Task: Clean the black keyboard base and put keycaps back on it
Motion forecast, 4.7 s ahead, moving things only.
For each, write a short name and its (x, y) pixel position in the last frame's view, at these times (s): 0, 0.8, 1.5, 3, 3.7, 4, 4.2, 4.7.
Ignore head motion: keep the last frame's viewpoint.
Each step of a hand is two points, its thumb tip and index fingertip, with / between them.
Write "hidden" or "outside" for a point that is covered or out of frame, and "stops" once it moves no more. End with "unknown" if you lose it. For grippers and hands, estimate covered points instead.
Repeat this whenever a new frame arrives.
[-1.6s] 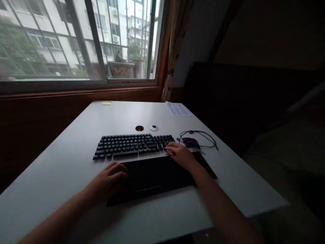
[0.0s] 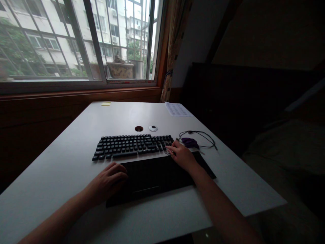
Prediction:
wire keycap puller with dark handle: (174, 153) (172, 154) (213, 146) (212, 170) (218, 169) (222, 168) (209, 162) (143, 161)
left hand: (124, 179)/(128, 180) (124, 179)/(128, 180) (124, 179)/(128, 179) (123, 178)/(128, 178) (124, 180)/(129, 178) (123, 179)/(129, 178) (124, 178)/(129, 177) (123, 176)/(125, 168)
right hand: (170, 150)/(166, 147) (168, 152)/(164, 149) (212, 139)/(202, 145) (203, 166)/(205, 175) (207, 164)/(209, 172) (210, 162)/(212, 171) (198, 156)/(198, 163) (139, 158)/(136, 162)

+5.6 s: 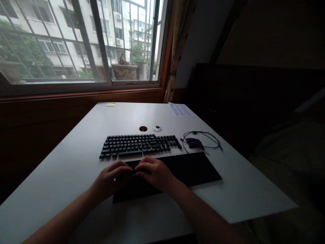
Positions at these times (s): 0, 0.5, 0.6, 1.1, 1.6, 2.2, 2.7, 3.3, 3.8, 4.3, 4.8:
wire keycap puller with dark handle: (138, 170) (139, 173) (140, 173) (139, 172) (145, 161) (143, 173) (151, 165) (191, 152) (187, 151) (188, 156) (183, 157)
long black keycap: hidden hidden hidden hidden (128, 166) (132, 172) (145, 163) (180, 153) (176, 152) (177, 152) (175, 150)
left hand: (128, 174)/(133, 171) (129, 177)/(132, 175) (129, 176)/(132, 174) (125, 171)/(128, 168) (126, 171)/(125, 167) (130, 178)/(126, 173) (126, 172)/(127, 168) (128, 174)/(131, 174) stops
right hand: (137, 175)/(135, 172) (139, 178)/(138, 177) (139, 176)/(137, 177) (141, 172)/(138, 174) (144, 159)/(143, 162) (134, 178)/(134, 171) (144, 168)/(143, 163) (185, 154)/(184, 152) (180, 152)/(178, 150) (182, 155)/(177, 153) (177, 155)/(174, 151)

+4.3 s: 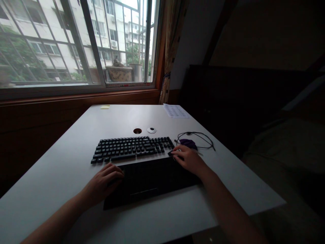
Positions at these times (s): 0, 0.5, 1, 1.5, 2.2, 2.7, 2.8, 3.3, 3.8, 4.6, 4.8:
wire keycap puller with dark handle: (181, 158) (176, 158) (174, 157) (174, 157) (176, 157) (183, 152) (182, 152) (179, 153) (179, 153) (137, 188) (138, 189)
long black keycap: (171, 154) (169, 151) (168, 150) (168, 150) (170, 149) (174, 148) stops
left hand: (120, 179)/(123, 180) (121, 179)/(124, 180) (120, 179)/(124, 180) (121, 178)/(124, 179) (121, 178)/(124, 180) (120, 179)/(124, 180) (120, 178)/(124, 179) (120, 179)/(124, 180) (120, 178)/(124, 179) (121, 192)/(129, 187) (120, 197)/(128, 194)
right hand: (175, 156)/(171, 154) (170, 157)/(167, 153) (168, 156)/(166, 151) (168, 155)/(165, 151) (169, 153)/(167, 149) (178, 148)/(175, 146) (178, 149)/(175, 147) (175, 151)/(172, 148) (175, 151)/(172, 147) (138, 185)/(142, 187) (130, 191)/(135, 192)

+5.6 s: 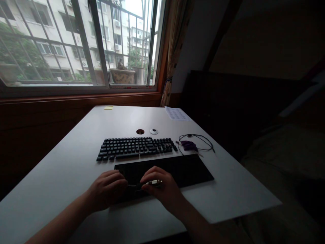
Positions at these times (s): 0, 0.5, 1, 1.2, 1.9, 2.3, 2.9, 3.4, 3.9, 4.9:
wire keycap puller with dark handle: (150, 184) (188, 173) (225, 171) (220, 170) (219, 171) (222, 171) (168, 158) (143, 161) stops
left hand: (124, 184)/(128, 187) (125, 180)/(131, 178) (126, 181)/(133, 177) (127, 181)/(133, 177) (126, 181)/(133, 178) (126, 181)/(133, 177) (128, 178)/(131, 174) (127, 173)/(128, 166) (127, 174)/(130, 169) (123, 171)/(127, 168)
right hand: (142, 189)/(141, 184) (188, 166)/(187, 170) (217, 167)/(217, 169) (212, 168)/(212, 171) (209, 169)/(209, 176) (211, 167)/(211, 174) (159, 156)/(158, 161) (133, 164)/(133, 165) (131, 165)/(133, 167) (137, 160)/(135, 167)

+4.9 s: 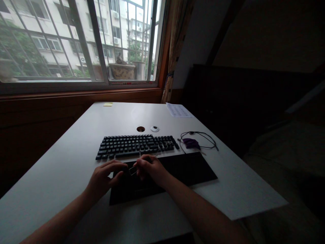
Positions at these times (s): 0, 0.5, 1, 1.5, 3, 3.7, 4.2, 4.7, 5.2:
wire keycap puller with dark handle: (145, 161) (152, 163) (141, 180) (173, 149) hidden hidden hidden hidden hidden
long black keycap: hidden (126, 167) (128, 172) (164, 147) (175, 146) (174, 146) (174, 146) (173, 147) hidden
right hand: (137, 160)/(135, 166) (144, 158)/(143, 164) (130, 176)/(127, 171) (165, 149)/(164, 147) (177, 148)/(175, 146) (177, 148)/(174, 145) (177, 148)/(174, 146) (177, 145)/(175, 143) (173, 144)/(170, 142)

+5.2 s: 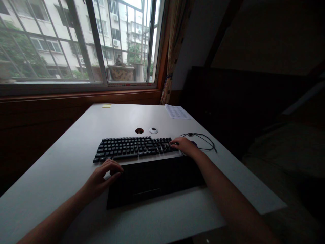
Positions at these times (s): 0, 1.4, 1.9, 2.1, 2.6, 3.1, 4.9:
left hand: (119, 173)/(121, 172) (119, 173)/(121, 172) (119, 173)/(121, 172) (119, 172)/(121, 171) (114, 169)/(117, 168) (111, 170)/(114, 169) (112, 169)/(114, 168)
right hand: (171, 146)/(169, 144) (176, 150)/(174, 148) (176, 149)/(175, 146) (184, 142)/(184, 138) (209, 159)/(206, 156) (210, 162)/(207, 158) (188, 148)/(187, 145)

